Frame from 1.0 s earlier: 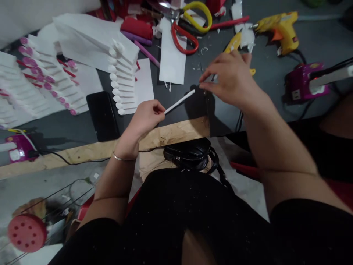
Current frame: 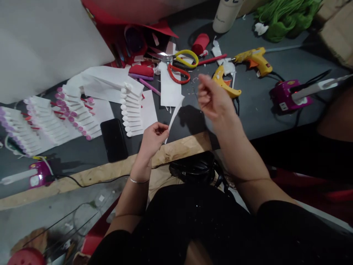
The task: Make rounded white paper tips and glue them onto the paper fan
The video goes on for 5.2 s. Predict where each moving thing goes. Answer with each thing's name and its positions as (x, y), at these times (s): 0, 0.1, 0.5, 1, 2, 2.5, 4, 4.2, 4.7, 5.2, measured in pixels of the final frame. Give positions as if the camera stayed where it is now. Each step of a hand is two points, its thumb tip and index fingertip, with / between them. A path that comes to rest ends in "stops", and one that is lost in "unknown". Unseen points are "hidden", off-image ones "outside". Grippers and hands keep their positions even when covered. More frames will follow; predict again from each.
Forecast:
white paper strip: (174, 118) (171, 119) (180, 109) (182, 129) (180, 129) (185, 118) (183, 112) (185, 111) (180, 114) (183, 116)
left hand: (170, 132)/(167, 131) (169, 130)/(166, 129) (174, 128)/(172, 128) (184, 122)/(184, 123) (175, 114)/(175, 110) unknown
right hand: (196, 78)/(194, 85) (195, 83)/(191, 91) (170, 120)/(174, 124) (180, 136)/(179, 139) (173, 136)/(182, 138) (178, 125)/(184, 131) (170, 124)/(179, 130) (170, 126)/(178, 130) (168, 127)/(178, 133) (168, 129)/(175, 134)

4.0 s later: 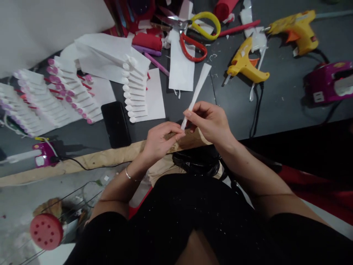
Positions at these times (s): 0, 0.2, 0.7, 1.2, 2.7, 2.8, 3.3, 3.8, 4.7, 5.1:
white paper strip: (195, 96) (198, 95) (193, 98) (196, 101) (184, 103) (184, 104) (182, 108) (176, 110) (176, 118) (179, 111)
left hand: (185, 134)/(183, 136) (183, 133)/(180, 136) (179, 138)/(184, 139) (174, 134)/(178, 137) (177, 135)/(175, 136) (176, 134)/(175, 136) (177, 138)/(176, 139) (170, 141)/(173, 140) (174, 147)/(178, 148) (176, 141)/(177, 140)
right hand: (179, 111)/(188, 118) (180, 112)/(187, 118) (178, 113)/(186, 121) (176, 115)/(183, 123) (173, 119)/(179, 124) (172, 120)/(179, 125) (171, 120)/(180, 128) (164, 129)/(174, 133) (165, 140)/(175, 139) (167, 131)/(175, 134)

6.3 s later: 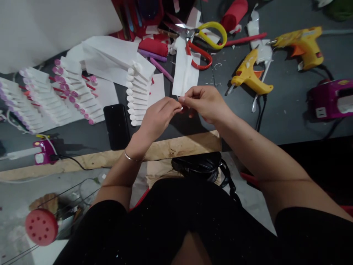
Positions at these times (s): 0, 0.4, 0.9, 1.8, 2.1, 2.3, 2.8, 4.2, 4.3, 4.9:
white paper strip: (184, 85) (183, 82) (183, 82) (189, 78) (189, 86) (191, 88) (197, 83) (194, 88) stops
left hand: (181, 110)/(181, 110) (181, 108)/(180, 105) (180, 106)/(180, 105) (178, 101)/(177, 102) (174, 104)/(177, 98) (174, 104)/(180, 98) (179, 96)/(180, 90) (178, 99)/(178, 94) (181, 98)/(178, 91) (178, 97)/(178, 94)
right hand: (172, 99)/(183, 104) (172, 95)/(181, 100) (174, 95)/(181, 104) (173, 96)/(181, 101) (173, 99)/(181, 105) (172, 102)/(178, 105) (177, 92)/(181, 94) (175, 92)/(180, 98) (177, 90)/(179, 97) (180, 89)/(180, 95)

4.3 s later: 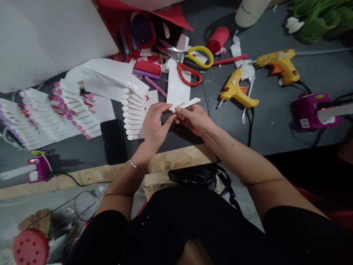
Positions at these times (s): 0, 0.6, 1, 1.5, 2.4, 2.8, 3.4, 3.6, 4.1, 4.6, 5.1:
white paper strip: (185, 105) (186, 106) (185, 110) (184, 108) (183, 110) (181, 114) (181, 112) stops
left hand: (174, 115)/(172, 108) (172, 115)/(172, 111) (172, 117)/(174, 115) (178, 117)/(174, 108) (172, 116)/(172, 114) (173, 120)/(174, 120) (177, 118)/(177, 112) (174, 116)/(174, 111) (172, 117)/(174, 113) (173, 119)/(175, 114) (182, 115)/(179, 108)
right hand: (171, 109)/(173, 113) (173, 108)/(174, 112) (168, 113)/(175, 117) (171, 110)/(174, 115) (170, 111)/(176, 117) (167, 119)/(175, 120) (174, 114)/(175, 117) (174, 112)/(178, 115) (173, 114)/(177, 119) (170, 116)/(178, 119) (180, 112)/(182, 115)

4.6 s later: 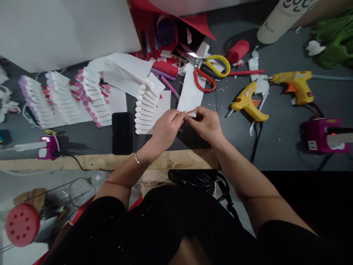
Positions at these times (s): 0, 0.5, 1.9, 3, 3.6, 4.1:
white paper strip: (191, 114) (192, 113) (186, 113) (180, 114) (183, 111) (183, 107)
left hand: (183, 119)/(184, 115) (193, 117)/(191, 110) (188, 117)/(186, 108) (177, 115)/(176, 112) (185, 114)/(184, 111) (184, 110)/(182, 107)
right hand: (181, 116)/(187, 120) (192, 113)/(192, 117) (189, 114)/(187, 120) (190, 106)/(190, 115) (186, 109)/(187, 114) (193, 98)/(185, 110)

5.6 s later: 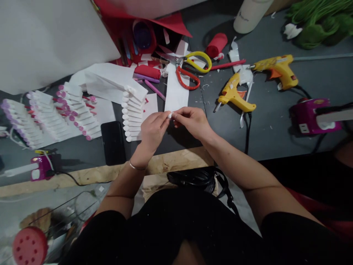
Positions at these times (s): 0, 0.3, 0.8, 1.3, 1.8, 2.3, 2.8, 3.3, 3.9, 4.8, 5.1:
white paper strip: (170, 116) (167, 114) (168, 116) (171, 115) (170, 113) (168, 110) (177, 106) (168, 101) (167, 103) (167, 103) (164, 101)
small yellow hot glue gun: (233, 93) (233, 93) (233, 93) (233, 93) (233, 93) (233, 93) (231, 87) (218, 98) (197, 119) (199, 117) (207, 116)
left hand: (169, 118)/(172, 114) (168, 117)/(169, 114) (169, 118)/(171, 115) (168, 119)/(171, 114) (172, 120)/(171, 108) (168, 112)/(167, 110) (176, 104)/(181, 103) (167, 100)/(172, 98) (165, 104)/(173, 98) (166, 104)/(173, 98) (163, 101)/(168, 97)
right hand: (168, 113)/(171, 118) (167, 121)/(168, 118) (166, 118)/(170, 118) (166, 117)/(169, 120) (169, 116)/(170, 115) (183, 111)/(180, 108) (230, 101)/(234, 91) unknown

